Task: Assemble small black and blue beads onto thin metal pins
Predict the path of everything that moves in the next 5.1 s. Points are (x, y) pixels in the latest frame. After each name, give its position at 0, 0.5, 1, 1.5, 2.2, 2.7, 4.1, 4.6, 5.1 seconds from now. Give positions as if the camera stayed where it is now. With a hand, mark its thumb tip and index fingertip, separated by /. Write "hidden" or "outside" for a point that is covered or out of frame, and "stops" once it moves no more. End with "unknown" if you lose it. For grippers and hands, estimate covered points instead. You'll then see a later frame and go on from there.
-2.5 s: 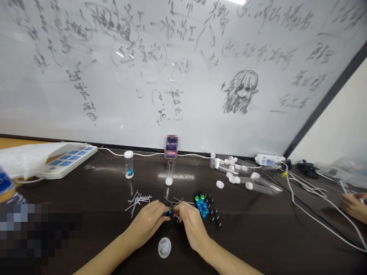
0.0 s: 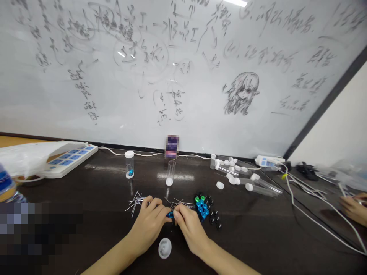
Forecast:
blue bead with metal pin: (170, 215) (173, 217) (180, 205) (168, 212) (164, 209) hidden (189, 171) (177, 179) (166, 185)
clear plastic tube with white base: (170, 173) (170, 173) (170, 173) (170, 173) (170, 173) (170, 173) (171, 172) (165, 188) (165, 186)
left hand: (170, 215)/(172, 214) (172, 219)/(175, 210) (167, 210)/(166, 203) (168, 211)/(171, 212) (165, 202)/(170, 209) (170, 210)/(172, 213) (173, 178)/(172, 173) (167, 191)/(166, 183) (165, 190)/(165, 182)
right hand: (176, 211)/(176, 222) (177, 211)/(180, 225) (187, 207)/(182, 209) (171, 219)/(171, 222) (183, 210)/(175, 208) (184, 203)/(177, 211) (208, 155)/(198, 157) (191, 164)/(183, 168) (179, 170)/(172, 174)

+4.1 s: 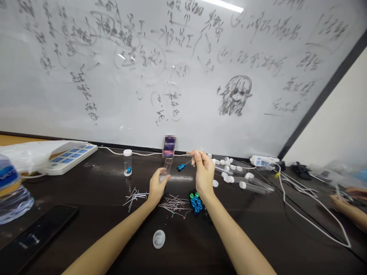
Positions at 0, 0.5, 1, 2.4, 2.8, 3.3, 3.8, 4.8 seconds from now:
blue bead with metal pin: (181, 167) (170, 174) (161, 181) hidden hidden hidden (154, 198) (155, 194)
clear plastic tube with white base: (166, 170) (159, 183) (160, 181) (154, 178) (155, 179) (157, 179) (161, 185) (158, 182)
left hand: (169, 176)/(168, 171) (162, 187)/(162, 179) (160, 185)/(160, 178) (154, 180)/(158, 182) (156, 181)/(160, 184) (157, 182)/(161, 185) (156, 182)/(164, 189) (155, 181)/(164, 184)
right hand: (199, 152)/(190, 154) (184, 160)/(176, 164) (173, 167)/(167, 170) (177, 200)/(176, 198) (172, 209)/(170, 209) (170, 210)/(167, 210) (180, 187)/(176, 190) (182, 178)/(178, 176)

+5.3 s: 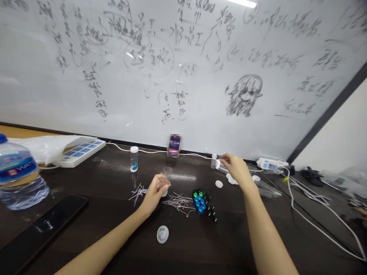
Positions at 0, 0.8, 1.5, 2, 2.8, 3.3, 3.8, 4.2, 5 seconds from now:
blue bead with metal pin: hidden hidden (161, 192) (161, 194) hidden hidden hidden (125, 172) (125, 172)
clear plastic tube with white base: (166, 181) (167, 182) (172, 185) (171, 188) (167, 182) (135, 162) (129, 164) (124, 164) (124, 164)
white tube cap: (219, 184) (200, 170) (182, 177) (182, 180) (173, 168) (133, 149) (128, 151) (123, 153) (123, 153)
left hand: (168, 185)/(166, 180) (170, 186)/(169, 180) (173, 190)/(173, 183) (173, 192)/(175, 186) (168, 184)/(168, 180) (139, 166)/(136, 160) unknown
right hand: (221, 160)/(220, 159) (201, 172)/(198, 170) (183, 182)/(175, 174) (184, 185)/(174, 177) (171, 178)/(174, 153) (181, 180)/(178, 159) (187, 188)/(182, 171) (202, 185)/(196, 171) (201, 187)/(197, 188)

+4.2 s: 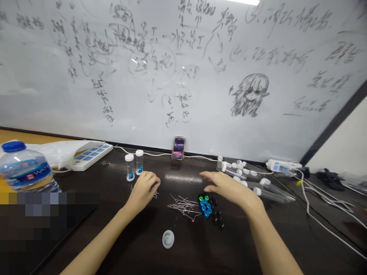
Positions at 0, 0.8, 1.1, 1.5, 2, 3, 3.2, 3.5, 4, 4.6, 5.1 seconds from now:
black bead: hidden hidden hidden (185, 190) (180, 197) (167, 213) stops
thin metal pin: hidden hidden hidden hidden hidden hidden (180, 189) (169, 202) (166, 201) (167, 201) (164, 203)
left hand: (156, 182)/(158, 184) (150, 187)/(151, 193) (151, 187)/(151, 193) (151, 188)/(152, 194) (157, 190)/(156, 194) (170, 218)/(168, 211) (169, 225)/(169, 214) (168, 223)/(168, 214) stops
right hand: (207, 189)/(200, 174) (207, 191)/(203, 192) (206, 192)/(202, 192) (188, 190)/(186, 191) (172, 208)/(173, 207) (188, 194)/(187, 197) (182, 192)/(181, 195) (170, 203)/(171, 203) (168, 205)/(169, 205) (171, 202)/(170, 203) (169, 202)/(167, 208)

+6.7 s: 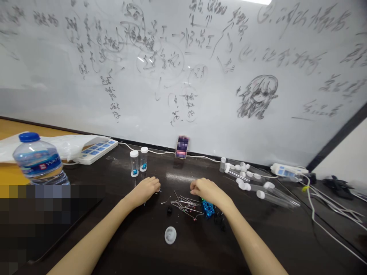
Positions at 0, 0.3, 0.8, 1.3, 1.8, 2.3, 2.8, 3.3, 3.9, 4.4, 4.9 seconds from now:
short white stick: hidden hidden (158, 172) (170, 193) (181, 217) (175, 232) (174, 235) stops
left hand: (160, 188)/(158, 192) (156, 189)/(158, 193) (157, 176)/(160, 176) (173, 192)/(167, 188) (176, 251)/(177, 230) (173, 253)/(174, 232) (175, 255)/(175, 236) stops
right hand: (193, 192)/(192, 192) (190, 195)/(188, 194) (181, 185)/(176, 179) (172, 199)/(168, 197) (189, 211)/(188, 217) (181, 228)/(178, 235) (178, 233)/(175, 238) stops

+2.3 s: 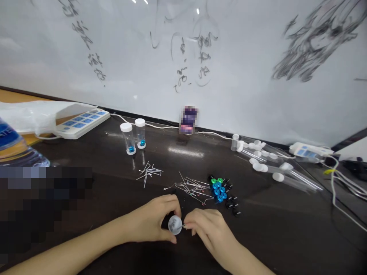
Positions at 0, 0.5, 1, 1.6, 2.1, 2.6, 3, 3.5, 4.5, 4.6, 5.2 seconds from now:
short white stick: (182, 225) (180, 227) (179, 228) (179, 228) (179, 227) (179, 228) (179, 227) (179, 226) (188, 207) (193, 197) (197, 194)
left hand: (179, 248)/(180, 223) (182, 250)/(181, 227) (183, 250)/(182, 227) (183, 251)/(182, 228) (182, 252)/(181, 227) (182, 249)/(181, 226) (181, 252)/(180, 226) (182, 251)/(180, 226) (167, 217)/(172, 206) (155, 186)/(161, 181) (175, 200)/(180, 193)
right hand: (190, 222)/(186, 229) (186, 226)/(182, 229) (185, 226)/(181, 230) (184, 226)/(182, 230) (184, 227)/(182, 231) (185, 226)/(182, 230) (185, 226)/(183, 230) (184, 226)/(182, 231) (193, 201)/(194, 209) (198, 195)/(198, 202) (204, 190)/(200, 196)

